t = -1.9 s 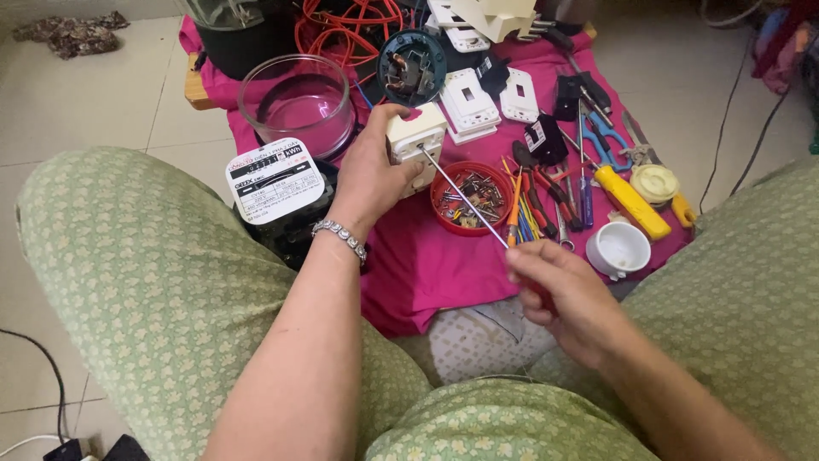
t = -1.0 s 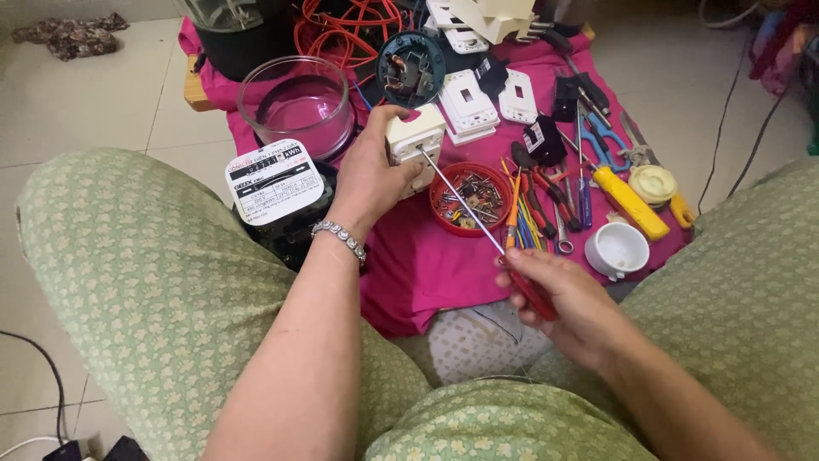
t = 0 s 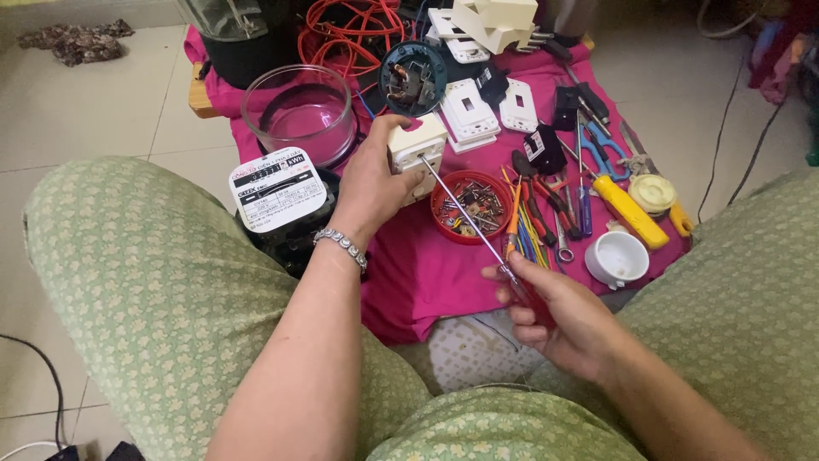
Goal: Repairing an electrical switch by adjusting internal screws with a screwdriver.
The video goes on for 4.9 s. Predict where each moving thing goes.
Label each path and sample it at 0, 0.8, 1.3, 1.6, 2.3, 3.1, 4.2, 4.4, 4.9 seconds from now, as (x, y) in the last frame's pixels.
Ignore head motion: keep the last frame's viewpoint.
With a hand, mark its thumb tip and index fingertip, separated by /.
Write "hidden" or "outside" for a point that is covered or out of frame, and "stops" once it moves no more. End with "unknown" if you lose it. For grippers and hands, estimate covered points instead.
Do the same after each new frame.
left hand: (422, 178)/(408, 125) (423, 178)/(411, 125) (422, 177)/(410, 125) (421, 176)/(409, 125) (422, 176)/(408, 125) (421, 179)/(414, 120) (407, 192)/(416, 127) stops
right hand: (509, 252)/(497, 274) (510, 251)/(496, 275) (510, 251)/(487, 267) (509, 264)/(504, 259) (522, 238)/(507, 254) (502, 263)/(492, 241) (518, 252)/(472, 242) (488, 262)/(472, 247) (492, 250)/(459, 247)

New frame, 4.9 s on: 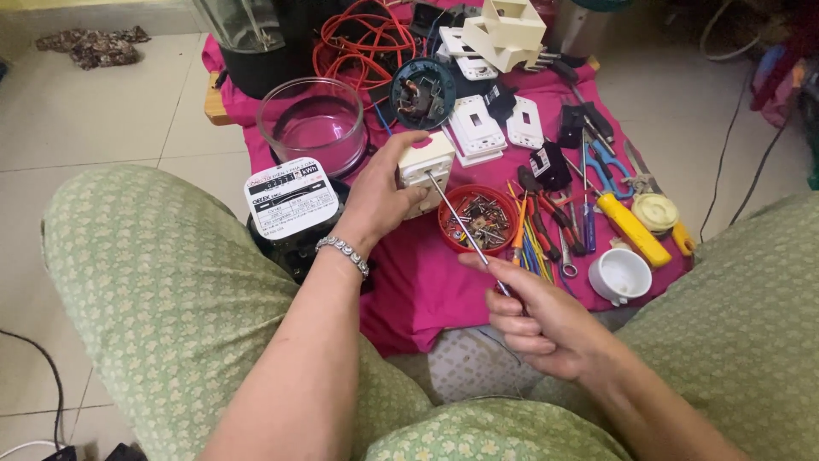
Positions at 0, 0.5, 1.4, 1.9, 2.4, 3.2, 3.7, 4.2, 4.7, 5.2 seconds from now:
cream electrical switch box: (425, 172) (433, 153) (484, 155) (495, 192) (429, 147) (412, 166) (415, 167) stops
long red-handled screwdriver: (484, 260) (495, 265) (528, 203) (548, 191) (511, 198) (485, 214) (483, 218) (481, 227) stops
left hand: (415, 202)/(424, 138) (429, 186)/(431, 112) (469, 194)/(446, 101) (491, 236)/(494, 147) (437, 174)/(405, 115) (422, 182)/(388, 116) (418, 184)/(397, 114) (425, 189)/(402, 126) (423, 182)/(401, 126) (425, 178)/(405, 127)
right hand: (495, 261)/(462, 257) (493, 270)/(501, 302) (548, 173)/(497, 171) (509, 192)/(531, 180) (483, 227)/(499, 190) (477, 249)/(486, 202) (480, 248)/(482, 212) (476, 253)/(480, 216) stops

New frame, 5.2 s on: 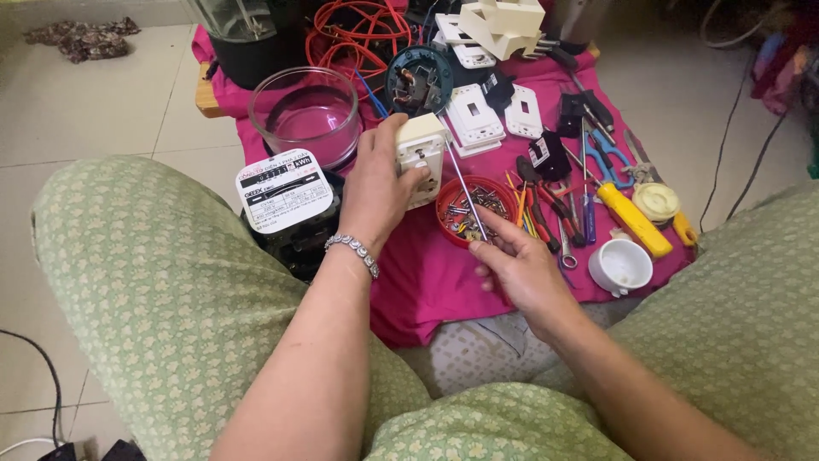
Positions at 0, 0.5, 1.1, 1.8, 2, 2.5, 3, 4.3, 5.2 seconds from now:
long red-handled screwdriver: (479, 224) (478, 222) (479, 224) (478, 228) (478, 228) (478, 233) (478, 232) (494, 245) (489, 247)
right hand: (474, 251)/(478, 211) (474, 251)/(481, 210) (473, 248)/(478, 211) (473, 250)/(479, 212) (472, 249)/(477, 213) (470, 250)/(477, 214) (471, 251)/(478, 214) (497, 277)/(491, 247) (505, 259)/(491, 251)

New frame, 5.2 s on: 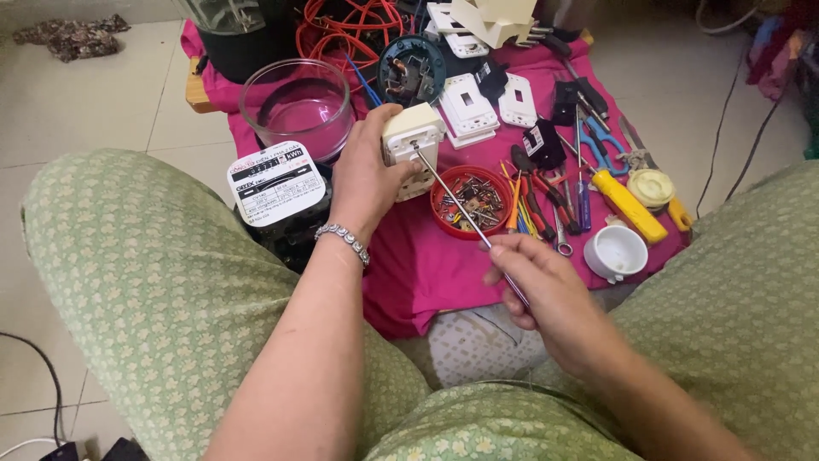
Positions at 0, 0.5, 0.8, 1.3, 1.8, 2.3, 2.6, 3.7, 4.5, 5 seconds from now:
long red-handled screwdriver: (482, 237) (495, 221) (500, 211) (496, 222) (495, 222) (484, 236) stops
left hand: (421, 169)/(400, 109) (418, 166)/(396, 103) (418, 167)/(396, 105) (416, 147)/(395, 102) (404, 142)/(388, 98) stops
right hand: (498, 248)/(485, 241) (505, 246)/(495, 226) (510, 239)/(504, 211) (505, 246)/(496, 220) (505, 245)/(497, 219) (495, 264)/(483, 235) (495, 261)/(483, 233) (493, 251)/(481, 258) (493, 243)/(489, 254) (511, 243)/(481, 255)

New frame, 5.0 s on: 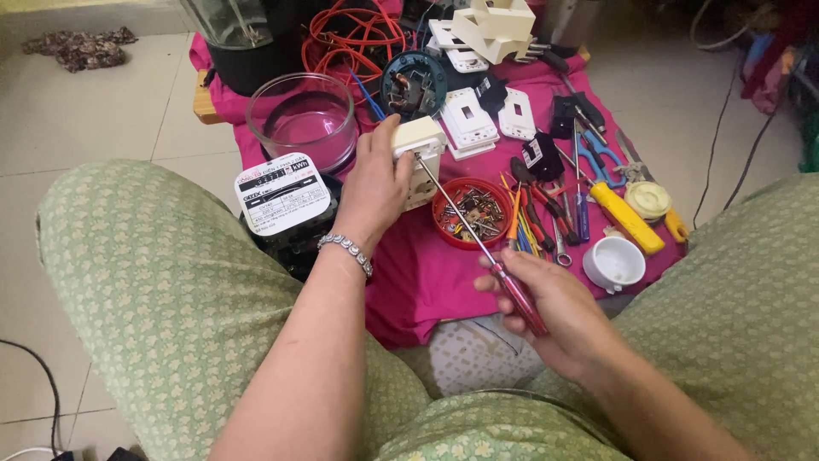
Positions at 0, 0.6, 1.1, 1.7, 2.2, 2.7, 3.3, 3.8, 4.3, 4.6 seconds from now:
right hand: (512, 252)/(482, 263) (492, 266)/(490, 261) (502, 254)/(485, 263) (492, 250)/(490, 250) (494, 258)/(496, 251) (503, 246)/(490, 258) (510, 243)/(487, 251) (495, 256)/(488, 254) (496, 253)/(493, 254) (503, 244)/(490, 251)

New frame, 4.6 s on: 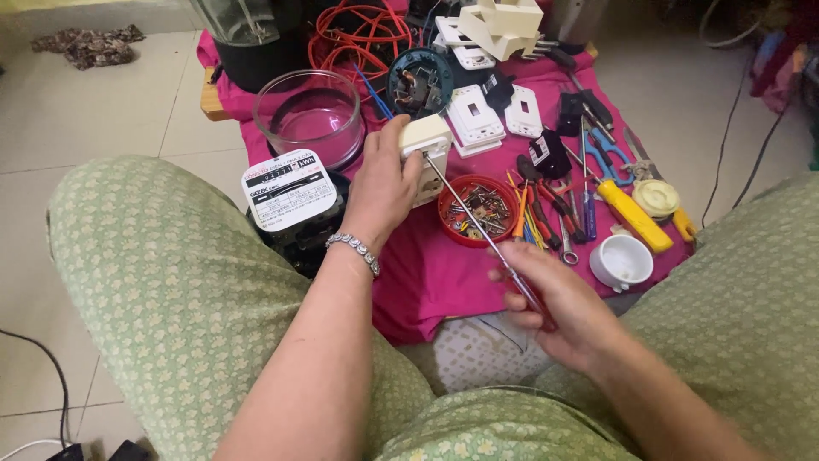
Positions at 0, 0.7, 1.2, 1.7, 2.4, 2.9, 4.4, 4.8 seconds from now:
left hand: (418, 154)/(407, 120) (416, 154)/(405, 119) (415, 154)/(406, 119) (428, 173)/(406, 118) stops

